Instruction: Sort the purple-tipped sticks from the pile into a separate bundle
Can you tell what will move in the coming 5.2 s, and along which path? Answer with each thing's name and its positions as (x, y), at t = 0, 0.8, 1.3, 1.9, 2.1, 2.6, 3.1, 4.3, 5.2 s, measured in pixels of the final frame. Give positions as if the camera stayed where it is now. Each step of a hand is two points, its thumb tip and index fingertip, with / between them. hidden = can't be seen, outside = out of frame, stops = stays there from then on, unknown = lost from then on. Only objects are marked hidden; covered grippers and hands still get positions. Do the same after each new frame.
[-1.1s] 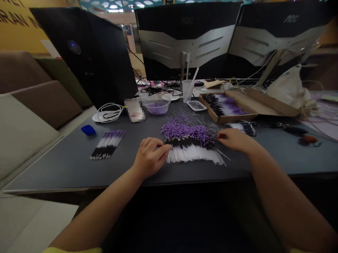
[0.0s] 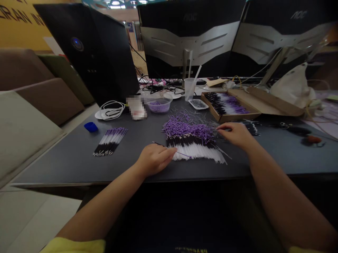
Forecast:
thin purple-tipped stick: (173, 150) (174, 152) (175, 144) (176, 147) (177, 147) (179, 147) (176, 138) (98, 127) hidden
left hand: (173, 154)/(176, 150) (172, 155)/(176, 151) (172, 152)/(180, 143) (173, 153)/(179, 146) (173, 153)/(179, 146) (174, 155)/(180, 147) (163, 138)/(161, 137) (116, 120)/(110, 124) (166, 148)/(164, 145)
right hand: (219, 130)/(216, 130) (220, 127)/(221, 126) (198, 136)/(198, 133) (199, 139)/(198, 137) (198, 139)/(198, 138) (192, 146)/(189, 142) (197, 141)/(197, 141) (190, 149)/(189, 152) (203, 135)/(201, 139)

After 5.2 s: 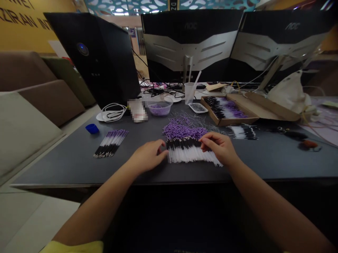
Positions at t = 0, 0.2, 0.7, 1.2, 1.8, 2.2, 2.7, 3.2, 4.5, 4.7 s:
thin purple-tipped stick: hidden hidden hidden (169, 151) (167, 152) (167, 152) (169, 150) (176, 154) (179, 157) (180, 157)
left hand: (166, 150)/(165, 147) (171, 155)/(166, 155) (169, 155)/(165, 159) (168, 155)/(165, 159) (164, 150)/(164, 151) (164, 148)/(169, 147) (168, 147)/(170, 146) (177, 156)/(178, 155) (178, 160)/(180, 159) (179, 161)/(180, 159)
right hand: (203, 139)/(201, 142) (209, 133)/(209, 135) (206, 139)/(209, 141) (205, 140)/(209, 142) (206, 139)/(208, 142) (208, 136)/(208, 138) (209, 135)/(208, 130) (196, 142)/(197, 140) (192, 151)/(194, 150) (191, 151)/(193, 150)

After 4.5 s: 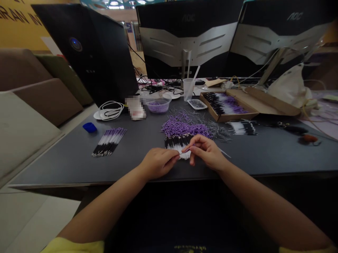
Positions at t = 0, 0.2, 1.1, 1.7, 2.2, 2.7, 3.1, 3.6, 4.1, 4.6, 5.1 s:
thin purple-tipped stick: (178, 154) (178, 154) (178, 153) (175, 149) (177, 148) (177, 149) (177, 150) (177, 150) (177, 150) (174, 147) (180, 155)
left hand: (177, 157)/(178, 156) (178, 158)/(179, 156) (176, 156)/(174, 158) (174, 151)/(175, 150) (175, 153)/(174, 152) (175, 153)/(175, 153) (175, 154)/(175, 154) (176, 154)/(175, 154) (176, 154)/(175, 154) (173, 150)/(176, 147) (179, 157)/(182, 154)
right hand: (190, 148)/(192, 146) (190, 148)/(191, 147) (186, 150)/(182, 150) (216, 132)/(214, 134) (222, 138)/(221, 140) (220, 129)/(216, 127) (215, 130)/(218, 129) (216, 128)/(217, 127) (219, 130)/(215, 124) (204, 135)/(202, 133) (184, 157)/(179, 158)

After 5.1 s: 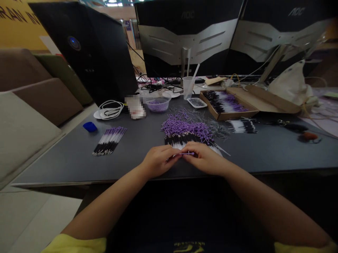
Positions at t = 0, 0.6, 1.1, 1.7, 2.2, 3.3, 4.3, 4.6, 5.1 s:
thin purple-tipped stick: (180, 154) (180, 153) (177, 149) (173, 150) (177, 151) (178, 150) (180, 147) (181, 145) (180, 143)
left hand: (179, 156)/(182, 153) (177, 156)/(181, 152) (175, 149)/(175, 150) (176, 152)/(176, 150) (177, 153)/(178, 152) (176, 156)/(182, 153) (176, 153)/(182, 145) (176, 153)/(182, 145) (177, 154)/(183, 141)
right hand: (184, 155)/(178, 156) (182, 156)/(177, 155) (184, 152)/(177, 152) (210, 130)/(208, 129) (181, 157)/(178, 153) (195, 137)/(195, 136) (198, 133)/(197, 133) (199, 132)/(199, 133) (193, 140)/(187, 135)

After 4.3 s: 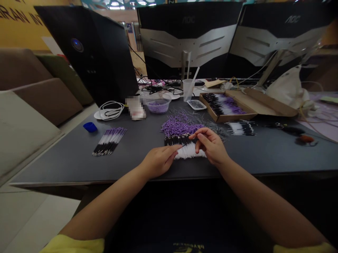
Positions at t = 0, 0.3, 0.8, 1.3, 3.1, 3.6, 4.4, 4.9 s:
thin purple-tipped stick: (180, 148) (180, 147) (180, 144) (182, 150) (104, 134) hidden hidden hidden
left hand: (176, 154)/(182, 146) (176, 154)/(182, 146) (176, 155)/(182, 142) (177, 158)/(185, 150) (113, 130)/(111, 129) (141, 131)/(140, 132) (166, 152)/(162, 155) (164, 150)/(162, 155)
right hand: (198, 134)/(197, 134) (198, 133)/(199, 134) (192, 141)/(187, 137) (186, 151)/(183, 151) (189, 150)/(187, 154) (195, 141)/(192, 145) (204, 137)/(206, 138) (205, 136)/(206, 138)

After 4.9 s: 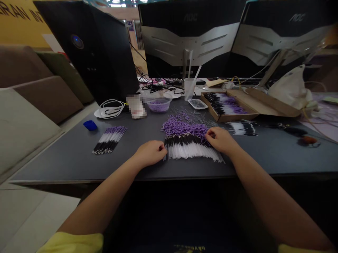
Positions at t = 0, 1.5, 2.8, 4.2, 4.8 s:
thin purple-tipped stick: (166, 150) (176, 146) (180, 151) (173, 142) (172, 143)
left hand: (164, 150)/(162, 154) (175, 151)/(174, 150) (178, 156)/(179, 153) (171, 146)/(174, 144) (168, 145)/(171, 142)
right hand: (206, 135)/(207, 137) (191, 142)/(186, 141) (189, 147)/(185, 149) (203, 136)/(199, 135) (227, 141)/(225, 142)

